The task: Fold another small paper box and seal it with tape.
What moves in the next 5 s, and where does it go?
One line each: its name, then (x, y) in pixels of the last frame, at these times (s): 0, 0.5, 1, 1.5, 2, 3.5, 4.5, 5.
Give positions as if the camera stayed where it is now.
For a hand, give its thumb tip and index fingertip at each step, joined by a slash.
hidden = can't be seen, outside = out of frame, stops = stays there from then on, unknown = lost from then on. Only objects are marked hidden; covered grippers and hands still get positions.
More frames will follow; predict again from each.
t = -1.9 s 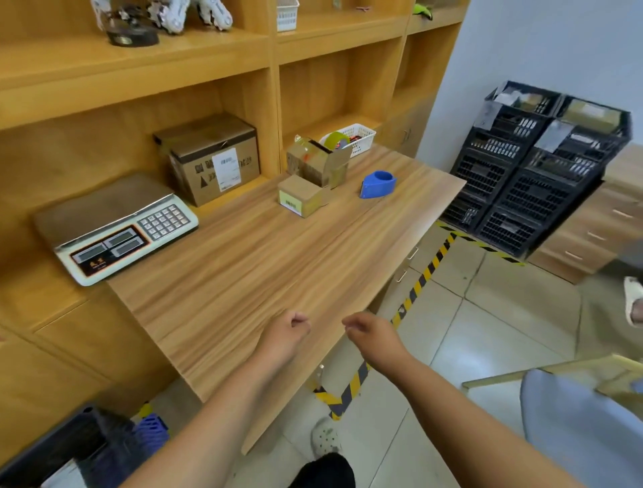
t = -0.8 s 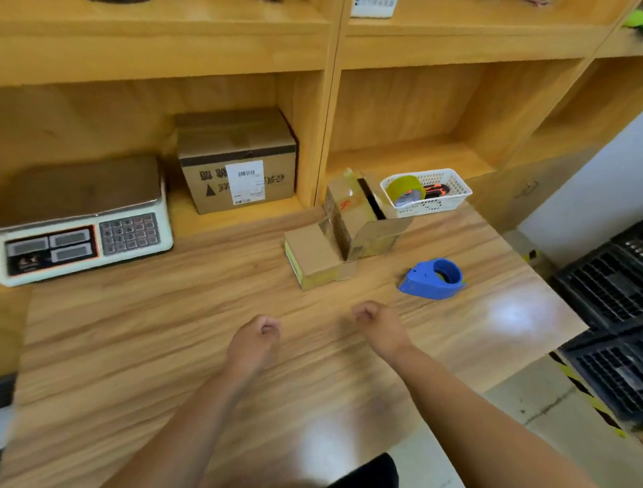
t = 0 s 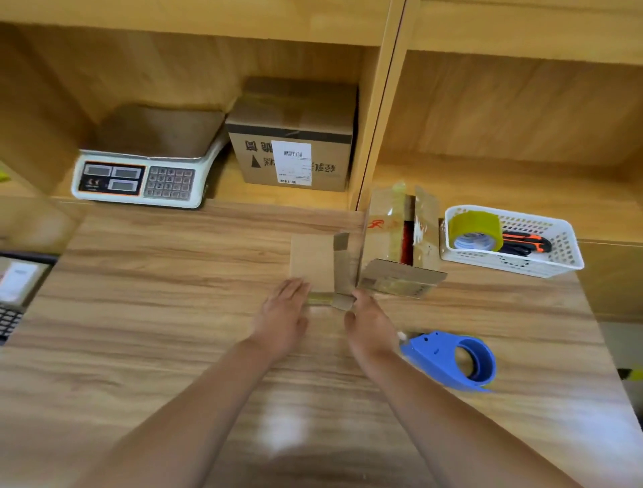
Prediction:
small cardboard box: (320, 270) (298, 286) (281, 313) (276, 327) (274, 330) (277, 331) (280, 335) (281, 336)
left hand: (301, 313)/(307, 275) (283, 351)/(290, 306) (252, 354)/(255, 311) (268, 359)/(279, 316) (250, 360)/(273, 339) (249, 349)/(255, 311) (250, 331)/(237, 285) (255, 337)/(248, 305)
right hand: (355, 308)/(355, 287) (338, 303)/(332, 299) (309, 344)/(300, 338) (308, 372)/(289, 366) (286, 332)/(280, 321) (285, 333)/(294, 308) (284, 353)/(286, 325) (293, 356)/(288, 327)

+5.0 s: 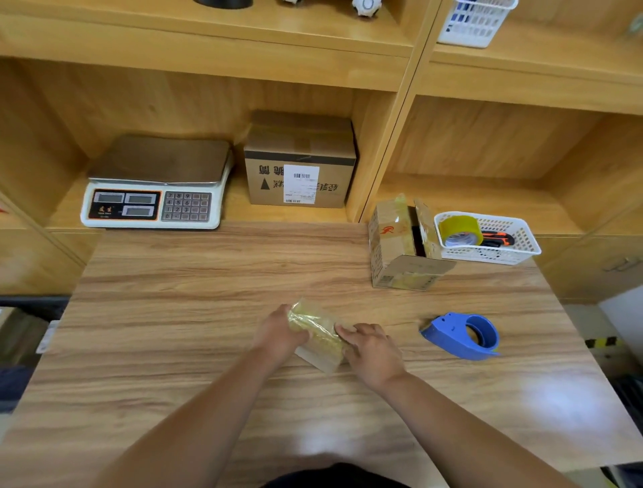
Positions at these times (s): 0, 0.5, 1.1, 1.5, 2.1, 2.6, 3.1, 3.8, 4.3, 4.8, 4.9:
small cardboard box: (318, 336) (323, 344) (325, 346) (324, 345) (317, 343) (318, 340) (331, 343) (329, 348) (325, 338) stops
blue tape dispenser: (462, 335) (462, 335) (462, 335) (462, 335) (462, 335) (462, 335) (451, 330) (415, 326) (406, 325) (400, 324) (398, 324)
left hand: (310, 332)/(294, 307) (306, 339)/(288, 312) (302, 334)/(288, 322) (294, 331)/(300, 327) (288, 331)/(291, 324) (293, 329)/(283, 325) (326, 330)/(308, 312) (328, 350)/(328, 336) (340, 389)/(329, 358) (321, 396)/(324, 356) (318, 394)/(324, 355)
right hand: (345, 345)/(334, 321) (337, 349)/(350, 314) (354, 335)/(357, 324) (353, 334)/(357, 316) (348, 332)/(354, 309) (429, 360)/(429, 326) (459, 355)/(473, 334) (433, 362)/(442, 340) (419, 356)/(427, 336) (409, 360)/(420, 340) (408, 361)/(418, 340)

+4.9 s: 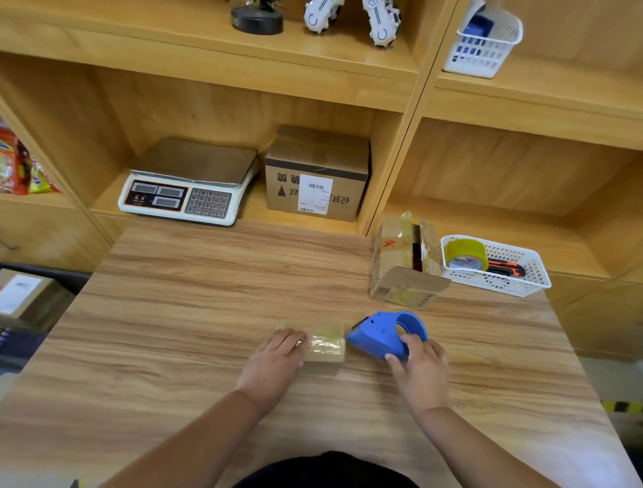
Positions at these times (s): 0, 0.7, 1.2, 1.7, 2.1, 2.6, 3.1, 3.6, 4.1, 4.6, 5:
blue tape dispenser: (387, 335) (376, 329) (367, 324) (364, 328) (369, 316) (363, 317) (347, 320) (344, 325) (341, 334) (332, 337) (330, 338)
left hand: (294, 386)/(305, 349) (313, 333)/(315, 305) (318, 307)/(320, 315) (297, 308)/(304, 314) (265, 295)/(272, 300) (273, 316)/(268, 314) (267, 324)/(259, 323) (266, 325)/(259, 323) (266, 324)/(260, 322) (259, 326)/(254, 336) (260, 329)/(256, 340)
right hand: (388, 369)/(400, 349) (380, 361)/(389, 342) (374, 349)/(378, 326) (376, 334)/(370, 321) (378, 312)/(384, 319) (360, 298)/(373, 312) (340, 296)/(358, 310) (340, 302)/(359, 316) (340, 316)/(356, 330) (331, 316)/(350, 331) (330, 318)/(348, 331)

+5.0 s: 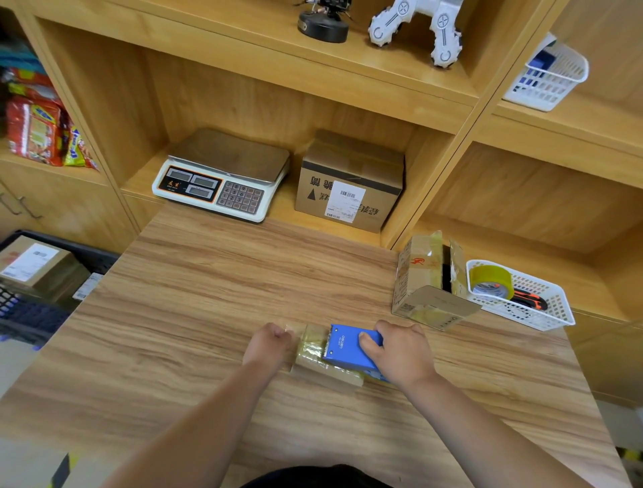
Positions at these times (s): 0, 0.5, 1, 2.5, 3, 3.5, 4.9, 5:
small cardboard box: (321, 357) (323, 357) (322, 358) (334, 361) (337, 363) (347, 357) (329, 355) (335, 357)
blue tape dispenser: (356, 349) (353, 348) (354, 348) (403, 368) (392, 371) (415, 363) (410, 349) (417, 354)
left hand: (288, 332)/(283, 342) (292, 333)/(290, 343) (294, 357)/(300, 326) (322, 378)/(333, 323) (335, 381)/(343, 327) (365, 386)/(367, 331) (322, 375)/(327, 323) (328, 378)/(334, 327)
right hand: (364, 331)/(383, 346) (363, 328)/(380, 343) (362, 329)/(381, 344) (407, 347)/(419, 358) (401, 355)/(406, 358) (421, 341)/(431, 360) (404, 324)/(433, 343) (416, 330)/(439, 349)

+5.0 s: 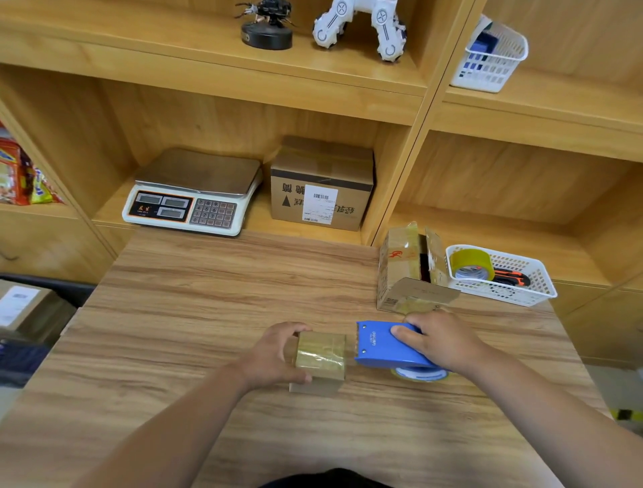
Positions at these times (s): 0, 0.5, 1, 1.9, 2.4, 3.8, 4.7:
small cardboard box: (318, 361) (320, 361) (319, 361) (324, 381) (315, 386) (318, 378) (322, 370)
blue tape dispenser: (396, 348) (390, 354) (379, 360) (342, 363) (309, 361) (404, 395) (395, 382)
left hand: (310, 384)/(312, 332) (313, 386)/(316, 332) (314, 380)/(314, 327) (308, 404)/(309, 339) (292, 395)/(287, 347) (296, 397)/(303, 341) (348, 396)/(350, 346)
right hand: (391, 324)/(417, 340) (387, 332)/(406, 347) (378, 337)/(391, 344) (344, 337)/(372, 354) (307, 338)/(333, 350) (399, 371)/(422, 384) (395, 361)/(417, 371)

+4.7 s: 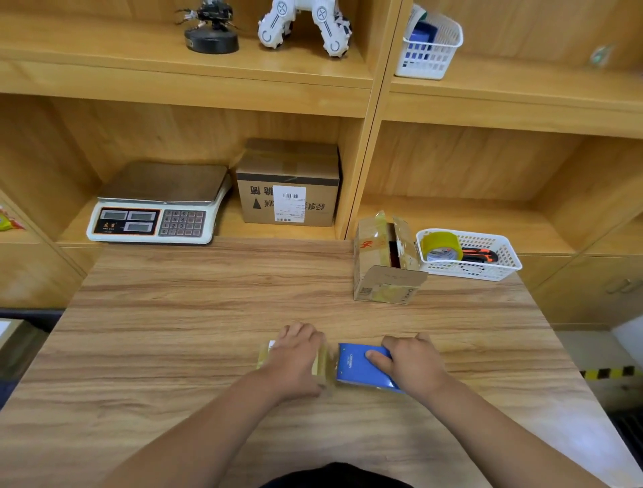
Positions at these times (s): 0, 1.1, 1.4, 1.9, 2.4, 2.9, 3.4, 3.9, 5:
blue tape dispenser: (369, 366) (333, 348) (339, 350) (401, 357) (381, 364) (376, 366) (389, 360) (377, 359) (391, 340)
left hand: (326, 385)/(325, 337) (300, 385)/(299, 327) (301, 387)/(301, 327) (301, 385)/(303, 327) (304, 389)/(306, 328) (342, 340)/(340, 323) (338, 334)/(337, 339) stops
right hand: (367, 346)/(389, 353) (332, 326)/(354, 341) (338, 330)/(366, 344) (397, 336)/(411, 352) (373, 343)/(398, 350) (373, 344)/(399, 352) (391, 384)/(393, 345) (381, 377)/(382, 342) (392, 358)/(400, 329)

